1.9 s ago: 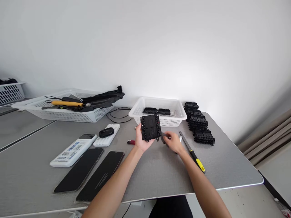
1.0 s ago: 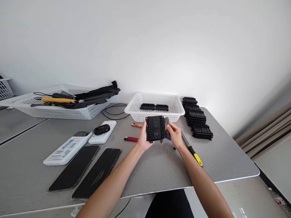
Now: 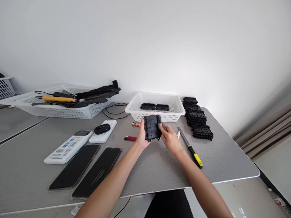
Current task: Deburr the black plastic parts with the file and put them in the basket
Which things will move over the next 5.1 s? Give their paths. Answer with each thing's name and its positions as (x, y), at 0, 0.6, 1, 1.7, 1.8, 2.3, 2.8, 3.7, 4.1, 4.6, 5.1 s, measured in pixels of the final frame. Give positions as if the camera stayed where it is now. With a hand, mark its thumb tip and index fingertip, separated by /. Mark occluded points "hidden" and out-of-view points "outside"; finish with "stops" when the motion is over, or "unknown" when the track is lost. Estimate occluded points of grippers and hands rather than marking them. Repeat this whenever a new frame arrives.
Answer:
black plastic part: (152, 128) (157, 130) (144, 123) (147, 124) (152, 126) (160, 131) (160, 131) (158, 130) (158, 130) (158, 130) (154, 127)
gray sandpaper piece: (164, 127) (167, 123) (160, 133) (162, 129) (166, 124) (169, 125) (168, 124) (164, 127) (162, 130) (163, 128) (160, 130)
left hand: (143, 118)/(154, 116) (149, 120)/(161, 119) (133, 117)/(144, 114) (137, 117)/(148, 114) (142, 118)/(153, 116) (154, 123)/(163, 121) (154, 123)/(163, 120) (150, 122)/(162, 122) (151, 122)/(163, 122) (150, 121)/(162, 121) (144, 120)/(156, 119)
right hand: (163, 134)/(158, 125) (167, 130)/(163, 120) (162, 136)/(157, 134) (164, 133)/(159, 129) (166, 130)/(163, 122) (167, 129)/(165, 121) (168, 129)/(164, 122) (164, 134)/(161, 127) (165, 133)/(160, 131) (166, 132)/(161, 129) (159, 138)/(158, 129)

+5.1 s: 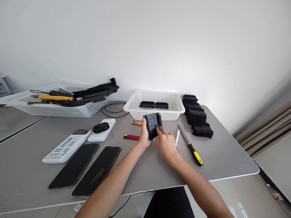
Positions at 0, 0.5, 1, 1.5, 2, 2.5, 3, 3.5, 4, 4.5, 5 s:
gray sandpaper piece: (160, 128) (157, 132) (154, 140) (155, 136) (159, 135) (157, 134) (156, 128) (157, 126) (158, 128) (155, 132) (158, 133)
left hand: (143, 118)/(156, 117) (141, 117)/(151, 113) (145, 118)/(155, 115) (145, 118)/(156, 115) (146, 118)/(157, 116) (145, 118)/(157, 117) (144, 117)/(157, 118) (143, 118)/(157, 118) (144, 118)/(157, 118) (142, 117)/(154, 115) (146, 118)/(159, 118)
right hand: (159, 136)/(158, 128) (160, 136)/(154, 134) (156, 139)/(147, 140) (156, 139)/(153, 137) (160, 138)/(157, 139) (159, 137)/(155, 137) (160, 134)/(156, 127) (158, 135)/(155, 127) (157, 137)/(154, 128) (156, 140)/(152, 133) (162, 133)/(156, 133)

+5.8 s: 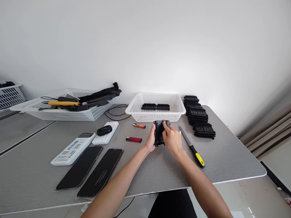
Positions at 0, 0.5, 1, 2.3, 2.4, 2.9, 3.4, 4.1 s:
black plastic part: (161, 133) (158, 130) (158, 131) (158, 130) (158, 129) (154, 129) (161, 132) (153, 128)
gray sandpaper piece: (166, 124) (160, 129) (158, 131) (157, 131) (157, 132) (155, 138) (161, 130) (154, 138)
left hand: (153, 124)/(162, 121) (149, 122)/(161, 122) (149, 122)/(162, 122) (148, 122)/(161, 122) (148, 122)/(161, 121) (144, 120)/(156, 117) (154, 124)/(164, 124) (144, 120)/(155, 116)
right hand: (166, 131)/(164, 122) (160, 137)/(157, 127) (160, 136)/(155, 131) (158, 139)/(152, 130) (158, 139)/(152, 131) (158, 141)/(150, 143) (160, 130)/(157, 122) (156, 143)/(147, 141)

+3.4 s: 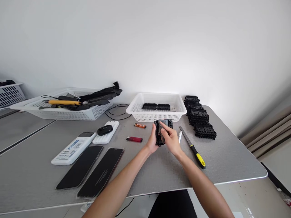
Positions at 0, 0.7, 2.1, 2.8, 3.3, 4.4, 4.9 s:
black plastic part: (162, 132) (155, 128) (155, 129) (158, 132) (158, 133) (159, 133) (156, 131)
gray sandpaper piece: (162, 130) (155, 138) (157, 128) (170, 124) (169, 126) (171, 124) (161, 129)
left hand: (155, 124)/(165, 124) (145, 120)/(156, 116) (149, 121)/(159, 122) (159, 126)/(157, 123) (161, 127)/(158, 122) (159, 124)/(158, 121) (153, 121)/(155, 121)
right hand: (161, 130)/(158, 122) (157, 143)/(148, 141) (161, 135)/(154, 127) (170, 127)/(166, 123) (169, 131)/(164, 125) (172, 126)/(169, 121) (163, 133)/(157, 131)

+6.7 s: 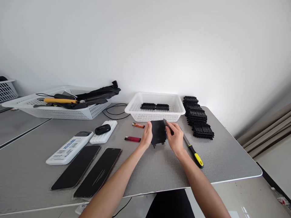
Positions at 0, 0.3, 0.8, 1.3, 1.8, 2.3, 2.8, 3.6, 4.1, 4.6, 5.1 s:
black plastic part: (158, 132) (161, 136) (153, 128) (161, 135) (161, 135) (151, 123) (160, 124) (160, 131) (160, 132) (155, 129) (152, 127)
gray sandpaper piece: (167, 124) (162, 125) (153, 142) (167, 124) (156, 132) (159, 129) (172, 128) (171, 124) (170, 123) (165, 129) (164, 134)
left hand: (149, 122)/(153, 119) (154, 125)/(160, 122) (138, 121)/(146, 117) (149, 123)/(155, 118) (149, 123)/(157, 123) (145, 119)/(145, 119) (159, 129)/(157, 121) (162, 127)/(160, 123) (163, 128)/(161, 122) (159, 125)/(155, 121) (155, 123)/(152, 119)
right hand: (168, 128)/(165, 121) (165, 129)/(160, 124) (158, 144)/(150, 145) (169, 128)/(165, 123) (160, 136)/(152, 134) (163, 134)/(157, 130) (173, 124)/(172, 121) (172, 126)/(169, 121) (171, 127)/(167, 121) (167, 132)/(161, 126) (165, 135)/(160, 136)

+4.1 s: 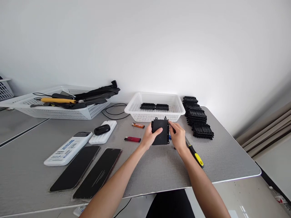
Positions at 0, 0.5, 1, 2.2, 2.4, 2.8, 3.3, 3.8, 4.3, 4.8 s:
black plastic part: (160, 132) (155, 129) (152, 127) (156, 125) (156, 127) (154, 127) (160, 121) (157, 120) (158, 120) (164, 124)
gray sandpaper piece: (170, 124) (165, 129) (164, 134) (168, 135) (164, 142) stops
white marker pen: (179, 137) (179, 137) (179, 137) (179, 137) (179, 137) (179, 137) (179, 137) (177, 141) (175, 124) (177, 128)
left hand: (163, 128)/(160, 122) (159, 125)/(155, 121) (155, 123)/(152, 119) (152, 128)/(151, 130) (149, 129)/(150, 134) (151, 129)/(151, 133) (158, 125)/(158, 121) (155, 123)/(155, 121) (155, 124)/(155, 123) (161, 127)/(161, 123)
right hand: (171, 128)/(167, 121) (167, 132)/(161, 126) (165, 135)/(160, 136) (169, 131)/(163, 130) (163, 136)/(161, 139) (163, 131)/(160, 128) (168, 127)/(169, 125) (178, 137)/(177, 135) (176, 125)/(176, 121) (168, 129)/(168, 132)

